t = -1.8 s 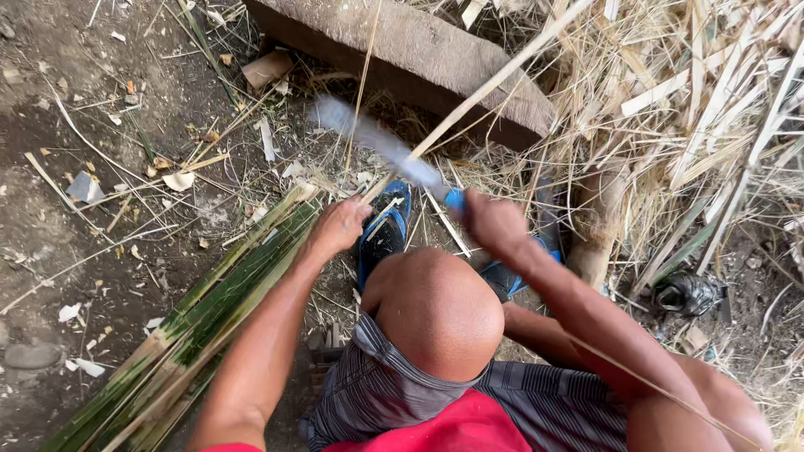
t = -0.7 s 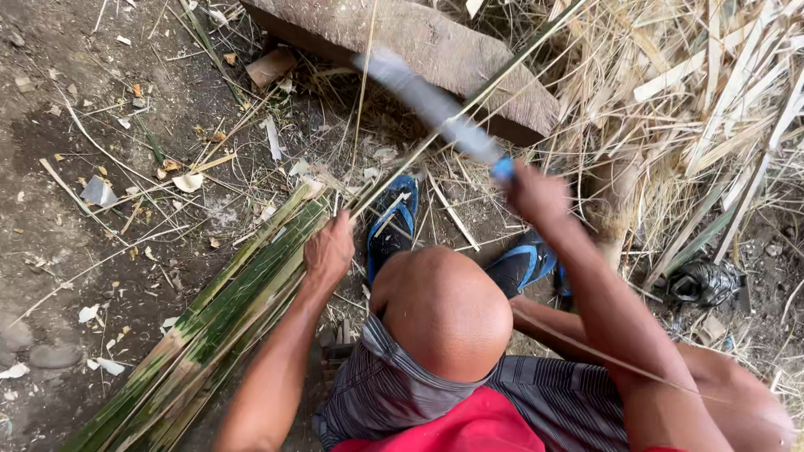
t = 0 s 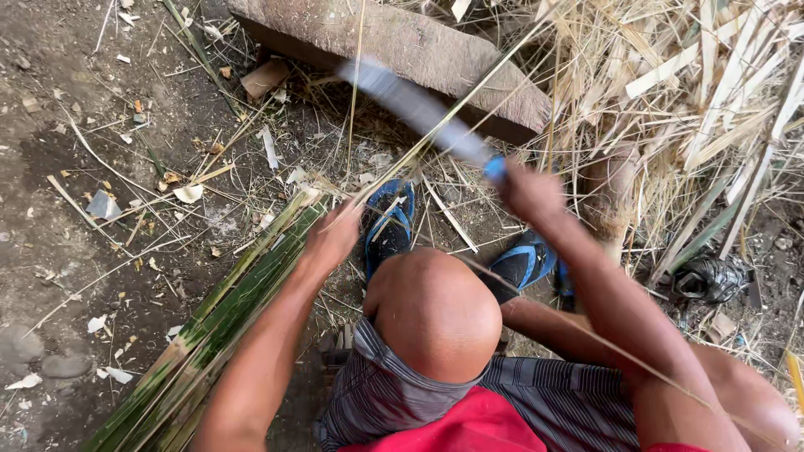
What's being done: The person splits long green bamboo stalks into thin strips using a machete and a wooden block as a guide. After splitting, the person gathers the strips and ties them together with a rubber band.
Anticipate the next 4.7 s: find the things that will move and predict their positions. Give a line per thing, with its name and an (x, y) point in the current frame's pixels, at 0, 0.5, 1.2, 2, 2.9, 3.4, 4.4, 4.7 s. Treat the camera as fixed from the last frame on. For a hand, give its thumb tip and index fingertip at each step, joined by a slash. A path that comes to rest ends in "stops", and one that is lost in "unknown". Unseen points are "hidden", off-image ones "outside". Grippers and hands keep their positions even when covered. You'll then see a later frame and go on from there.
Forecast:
machete with blue handle: (446, 131) (393, 180) (583, 55) (400, 161) (408, 145) (420, 131) (397, 155) (511, 92)
long green and pale bamboo strip: (358, 201) (363, 203) (345, 228) (370, 190) (369, 182) (345, 193) (360, 215) (361, 222)
left hand: (352, 213)/(355, 208) (361, 210)/(357, 225) (340, 238)/(334, 240) (368, 193)/(367, 211) (375, 181)/(373, 177) (369, 184)/(369, 182) (365, 219)/(362, 221) (363, 224)/(359, 218)
right hand: (500, 179)/(514, 168) (457, 211)/(469, 205) (581, 96)/(589, 120) (460, 208)/(467, 191) (466, 177)/(487, 175) (450, 179)/(471, 172) (456, 203)/(466, 194) (520, 136)/(545, 143)

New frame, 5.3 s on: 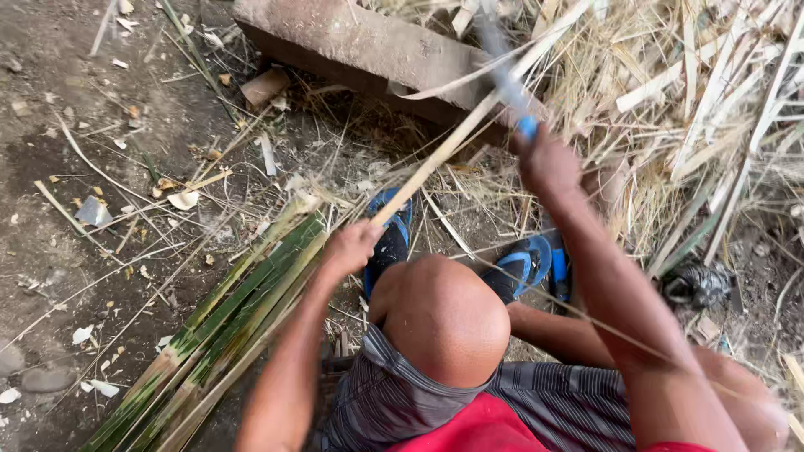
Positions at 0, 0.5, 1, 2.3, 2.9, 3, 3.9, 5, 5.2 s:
machete with blue handle: (510, 88) (478, 117) (429, 156) (605, 63) (588, 58) (479, 125) (573, 91) (560, 165) (588, 142)
long green and pale bamboo strip: (372, 226) (391, 202) (379, 211) (352, 226) (342, 230) (350, 213) (340, 215) (342, 190) (342, 190)
left hand: (375, 229)/(371, 224) (396, 191)/(401, 196) (384, 216)/(379, 229) (358, 230)/(347, 215) (349, 231)/(336, 226) (356, 224)/(346, 222) (347, 224)/(344, 222) (423, 181)/(431, 184) (453, 119)/(451, 112)
right hand: (522, 132)/(541, 139) (491, 171)/(512, 170) (510, 177)/(515, 175) (595, 101)/(614, 118) (571, 114)/(586, 133) (504, 174)/(518, 170) (571, 110)/(576, 136) (528, 216)/(530, 228) (534, 208)/(534, 217)

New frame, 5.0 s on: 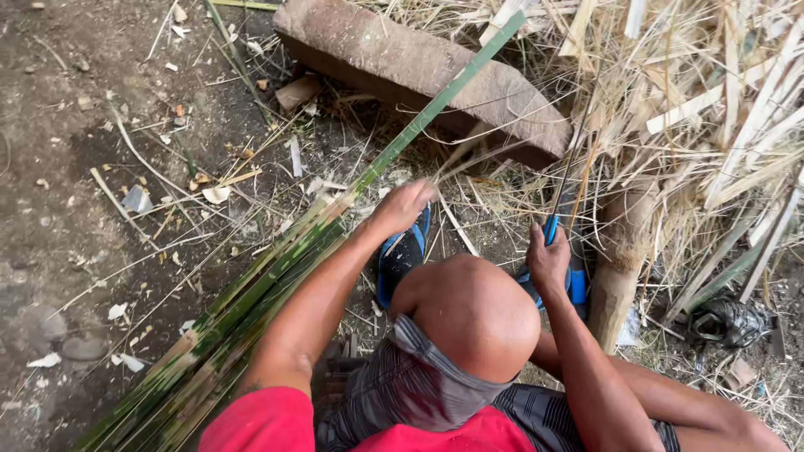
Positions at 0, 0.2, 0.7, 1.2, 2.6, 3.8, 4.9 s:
machete with blue handle: (565, 176) (587, 153) (525, 140) (542, 177) (521, 186) stops
long green and pale bamboo strip: (345, 201) (345, 201) (345, 201) (430, 117) (278, 246) (247, 307) (295, 266)
bundle of green bamboo strips: (220, 333) (220, 333) (220, 333) (220, 333) (220, 333) (129, 396) (130, 343)
left hand: (431, 189)/(439, 192) (459, 129)/(458, 123) (458, 146)/(456, 148) (439, 140)/(437, 138) (334, 180)/(337, 161) (273, 299)/(253, 257) (387, 198)/(394, 171)
right hand: (535, 227)/(538, 239) (541, 218)/(540, 228) (525, 197)/(524, 214) (533, 215)/(525, 227) (366, 90)/(391, 103) (325, 246)/(344, 227) (366, 224)/(354, 214)

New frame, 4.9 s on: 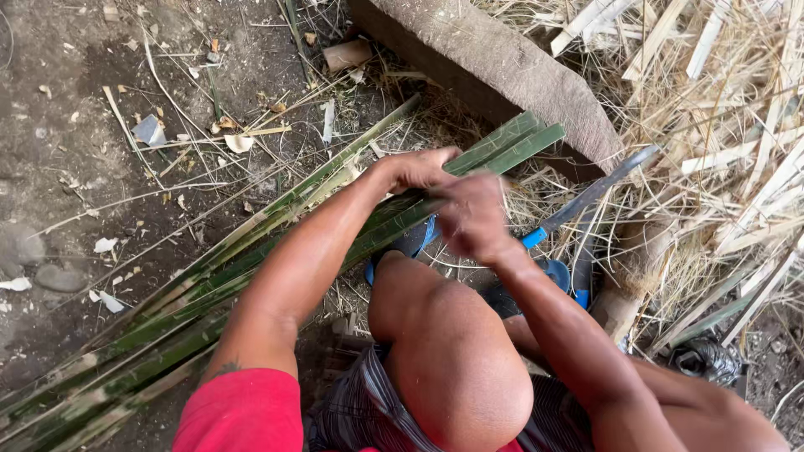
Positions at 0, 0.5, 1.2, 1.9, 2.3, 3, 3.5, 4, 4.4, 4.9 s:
long green and pale bamboo strip: (371, 236) (303, 240) (280, 238) (293, 247) (345, 259) (372, 254) (390, 246) (393, 245) (344, 278) (344, 278)
bundle of green bamboo strips: (251, 276) (235, 280) (233, 256) (268, 245) (319, 255) (348, 245) (370, 235) (359, 239) (302, 274) (287, 284)
left hand: (468, 192)/(474, 166) (411, 163)/(427, 143) (314, 265)/(308, 236) (441, 188)/(442, 164) (347, 172)/(354, 160) (412, 191)/(411, 183) (450, 177)/(452, 165) (471, 141)/(473, 131) (415, 177)/(420, 163) (274, 261)/(269, 219)
right hand: (449, 212)/(446, 199) (447, 104)/(418, 101) (438, 88)/(415, 94) (460, 109)/(430, 115) (535, 126)/(500, 135) (545, 141)/(514, 133) (539, 153)/(499, 149) (525, 156)/(524, 161) (412, 175)/(418, 161) (356, 210)/(358, 198)

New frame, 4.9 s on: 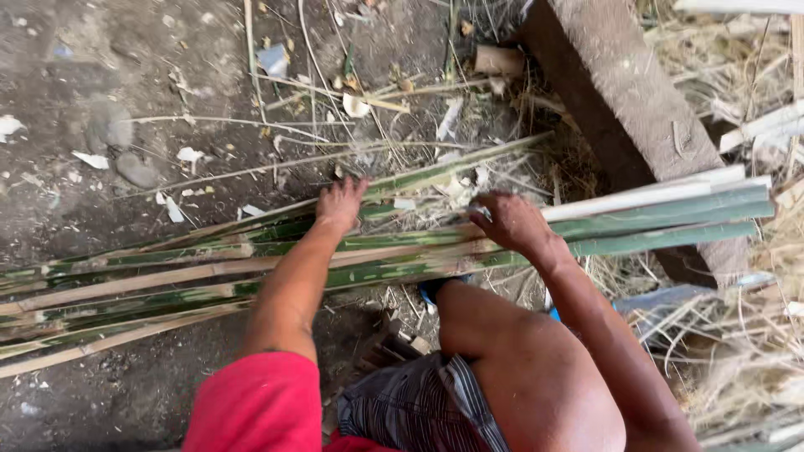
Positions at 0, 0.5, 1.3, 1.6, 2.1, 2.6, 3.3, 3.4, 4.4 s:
long green and pale bamboo strip: (415, 267) (415, 267) (415, 267) (415, 267) (415, 267) (463, 279) (446, 260) (465, 261) (726, 358)
bundle of green bamboo strips: (364, 251) (350, 246) (376, 242) (381, 237) (417, 255) (450, 253) (442, 242) (449, 249) (744, 348)
left hand: (351, 221)/(363, 180) (372, 195)/(359, 174) (408, 232)/(407, 184) (407, 209)/(415, 165) (510, 256)/(514, 213) (537, 230)/(563, 202) (489, 223)/(500, 201) (517, 228)/(536, 202) outside
right hand: (470, 214)/(473, 203) (449, 206)/(454, 162) (536, 159)/(513, 165) (533, 165)/(511, 173) (696, 207)/(723, 195) (788, 268)/(794, 262) (584, 216)/(598, 201) (616, 212)/(633, 194) outside

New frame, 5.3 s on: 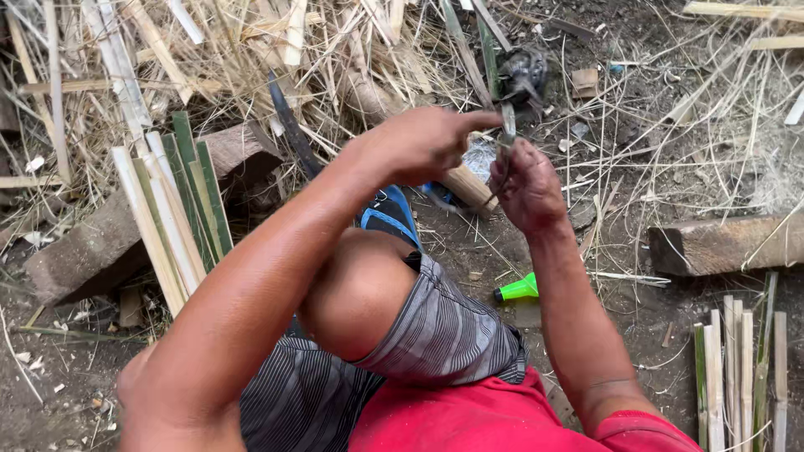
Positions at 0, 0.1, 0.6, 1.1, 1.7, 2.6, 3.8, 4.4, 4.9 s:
machete with blue handle: (301, 148) (301, 148) (301, 148) (331, 170) (418, 104) (397, 103) (413, 138) (407, 119) (537, 101)
black rubber band strip: (506, 132) (488, 140) (422, 160) (352, 87) (373, 26) (369, 23) (202, 71) (280, 138) (297, 114)
left hand: (454, 151)/(496, 127) (458, 141)/(512, 99) (374, 107)/(367, 104) (307, 70)/(329, 88) (303, 120)/(284, 103) (382, 120)/(382, 109) (228, 82)/(253, 87) (293, 131)/(310, 140) (226, 105)/(218, 95)
right hand: (515, 142)/(507, 149) (503, 116)/(491, 115) (405, 136)/(394, 141) (325, 186)/(338, 167) (402, 145)/(422, 131) (408, 36)/(405, 49) (418, 172)/(419, 173) (424, 161)/(414, 155) (514, 154)/(504, 160)

